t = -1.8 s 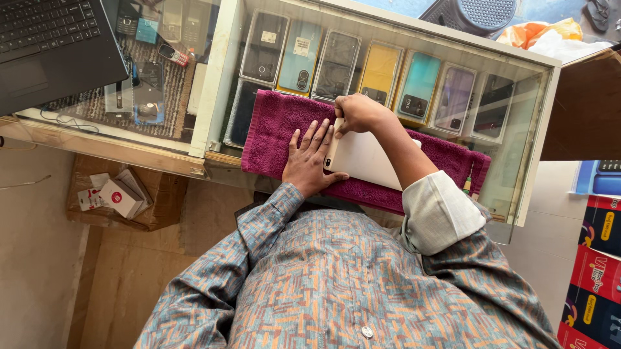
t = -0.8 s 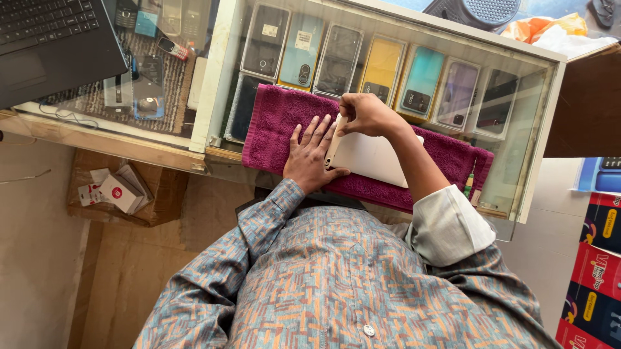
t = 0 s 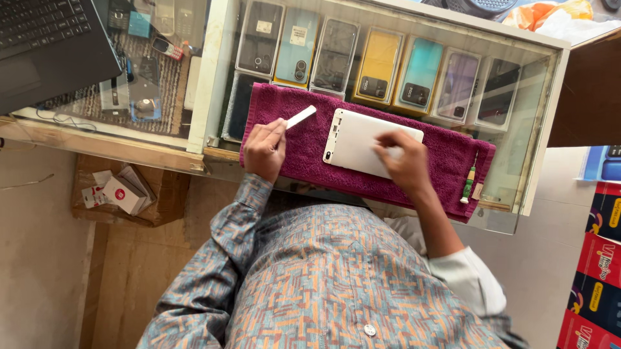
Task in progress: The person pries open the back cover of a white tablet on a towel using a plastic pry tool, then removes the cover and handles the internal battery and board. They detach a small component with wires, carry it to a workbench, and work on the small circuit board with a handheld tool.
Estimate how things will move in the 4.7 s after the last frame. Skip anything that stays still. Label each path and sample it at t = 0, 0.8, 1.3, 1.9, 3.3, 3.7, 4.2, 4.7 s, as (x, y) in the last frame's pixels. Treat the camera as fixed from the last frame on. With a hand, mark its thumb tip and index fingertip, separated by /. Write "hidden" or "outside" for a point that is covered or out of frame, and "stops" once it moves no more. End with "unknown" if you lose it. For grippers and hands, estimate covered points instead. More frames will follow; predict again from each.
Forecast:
small green and yellow screwdriver: (471, 177) (465, 162) (363, 117) (361, 111) (341, 101) hidden hidden hidden
left hand: (284, 131)/(284, 121) (337, 152)/(334, 128) (339, 149)/(329, 112) (347, 169)/(337, 119) (348, 169)/(336, 117) stops
right hand: (376, 147)/(379, 139) (457, 164)/(467, 157) (367, 119)/(368, 113) (364, 112)/(365, 105) (345, 102)/(362, 101) (344, 103)/(352, 88) (337, 102)/(350, 85) (340, 97)/(351, 85)

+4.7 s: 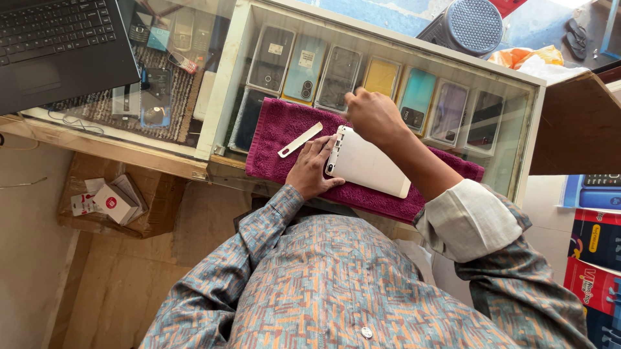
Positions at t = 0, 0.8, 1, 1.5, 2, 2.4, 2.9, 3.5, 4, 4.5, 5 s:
small green and yellow screwdriver: hidden hidden hidden hidden (362, 119) (353, 146) (364, 144) (366, 156) (353, 175) (340, 173) hidden
left hand: (344, 185)/(334, 134) (343, 185)/(335, 134) (344, 185)/(336, 133) (344, 182)/(334, 135) (336, 160)/(326, 133) (327, 152)/(325, 147) (310, 133)/(310, 128) (317, 155)/(313, 150) (327, 181)/(328, 162) (327, 180)/(328, 161) (321, 179)/(319, 168)
right hand: (342, 116)/(353, 106) (344, 116)/(354, 115) (340, 119)/(357, 117) (344, 122)/(358, 113) (359, 122)/(362, 118) (348, 151)/(351, 144) (362, 146)/(367, 140) (364, 158)/(371, 154) (349, 177)/(352, 172) (336, 177)/(344, 174) (325, 181)/(328, 176)

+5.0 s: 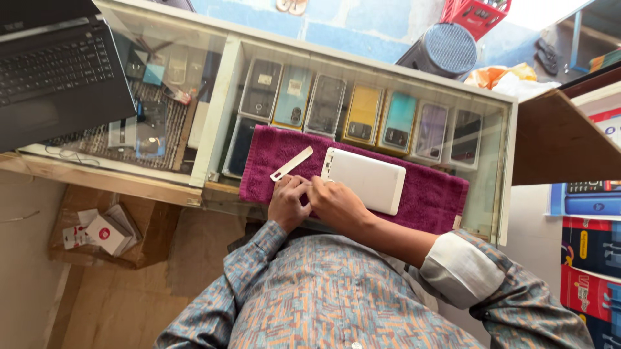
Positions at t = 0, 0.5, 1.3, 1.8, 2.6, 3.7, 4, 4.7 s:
right hand: (318, 201)/(320, 196) (320, 202)/(315, 192) (318, 197)/(314, 185) (321, 200)/(317, 185) (318, 194)/(319, 189) (324, 193)/(320, 185) (326, 193)/(323, 187) (338, 192)/(337, 187)

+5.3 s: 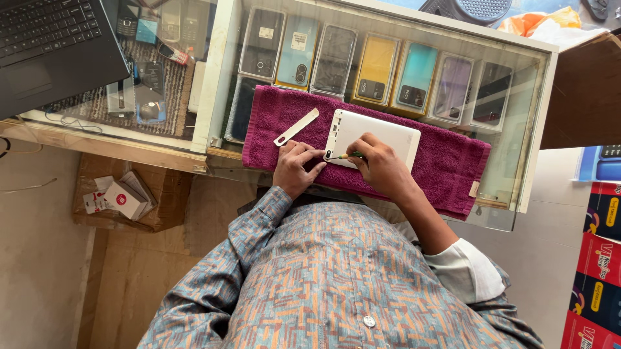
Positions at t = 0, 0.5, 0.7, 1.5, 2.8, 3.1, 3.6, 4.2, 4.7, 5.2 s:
small green and yellow screwdriver: (350, 155) (352, 154) (353, 155) (357, 164) (354, 164) (354, 165) (364, 157) (432, 150) (447, 160) (451, 160)
left hand: (325, 166)/(324, 153) (325, 165)/(323, 154) (324, 164)/(323, 155) (323, 164)/(322, 157) (317, 167)/(314, 159) (323, 169)/(322, 161) (303, 135)/(298, 132) (303, 140)/(299, 139) (326, 161)/(323, 147) (333, 163)/(321, 141)
right hand: (348, 159)/(350, 154) (351, 156)/(353, 152) (351, 158)/(354, 153) (357, 166)/(362, 165) (356, 166)/(356, 162) (354, 166)/(352, 162) (369, 160)/(366, 157) (439, 157)/(436, 154) (440, 167)/(450, 162) (405, 148)/(420, 142)

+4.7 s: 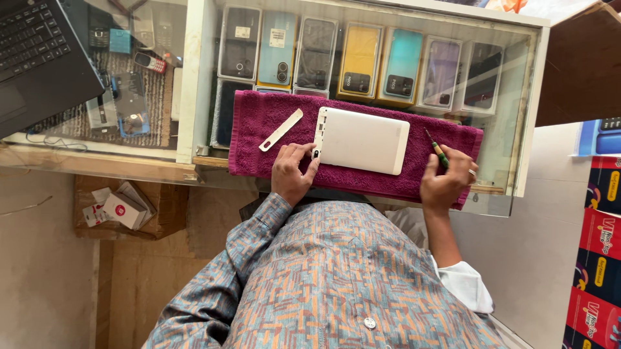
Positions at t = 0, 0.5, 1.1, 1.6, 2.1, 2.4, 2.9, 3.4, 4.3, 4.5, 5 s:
white tablet: (361, 141) (360, 140) (363, 147) (364, 147) (349, 144) (351, 137) (355, 148) (350, 145) stops
left hand: (317, 159)/(313, 146) (324, 161)/(310, 139) (325, 161)/(312, 139) (323, 153)/(308, 132) (313, 113)/(308, 85) (328, 98)/(345, 86) (345, 120)/(336, 106) (344, 122)/(323, 105) (339, 123)/(315, 105) (338, 123)/(313, 102) (345, 125)/(318, 96)
right hand: (434, 156)/(443, 150) (396, 139)/(412, 130) (403, 141)/(401, 141) (403, 141)/(400, 133) (380, 176)/(357, 152) (372, 183)/(340, 162) (376, 188)/(370, 161) (380, 197)/(374, 166) (375, 197)/(370, 172) (372, 199)/(368, 172) (372, 193)/(367, 173)

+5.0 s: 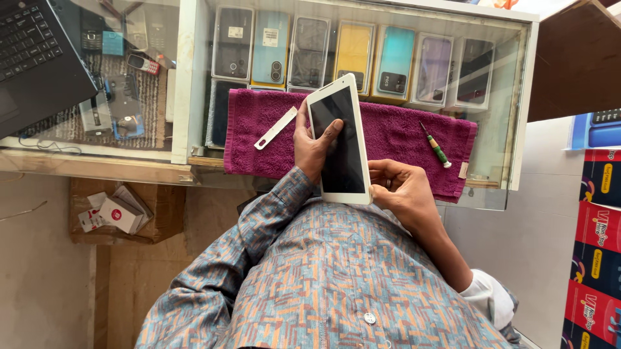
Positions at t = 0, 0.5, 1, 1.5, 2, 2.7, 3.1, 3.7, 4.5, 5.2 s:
white tablet: (341, 142) (347, 148) (346, 146) (349, 150) (356, 153) (358, 154) (359, 154) (345, 144) (330, 170) (311, 182)
left hand: (340, 122)/(312, 94) (349, 128)/(320, 94) (348, 126)/(321, 92) (354, 131)/(325, 94) (361, 135)/(336, 91) (365, 138)/(339, 92) (364, 149)/(350, 113) (354, 152)/(345, 93) (338, 181)/(348, 124) (314, 197)/(318, 154)
right hand: (367, 189)/(363, 170) (374, 171)/(367, 159) (369, 160)/(363, 144) (375, 149)/(369, 141) (386, 134)/(397, 77) (393, 95)/(387, 85) (403, 89)/(395, 84) (410, 112)/(415, 108) (394, 157)/(391, 147) (372, 187)/(352, 159)

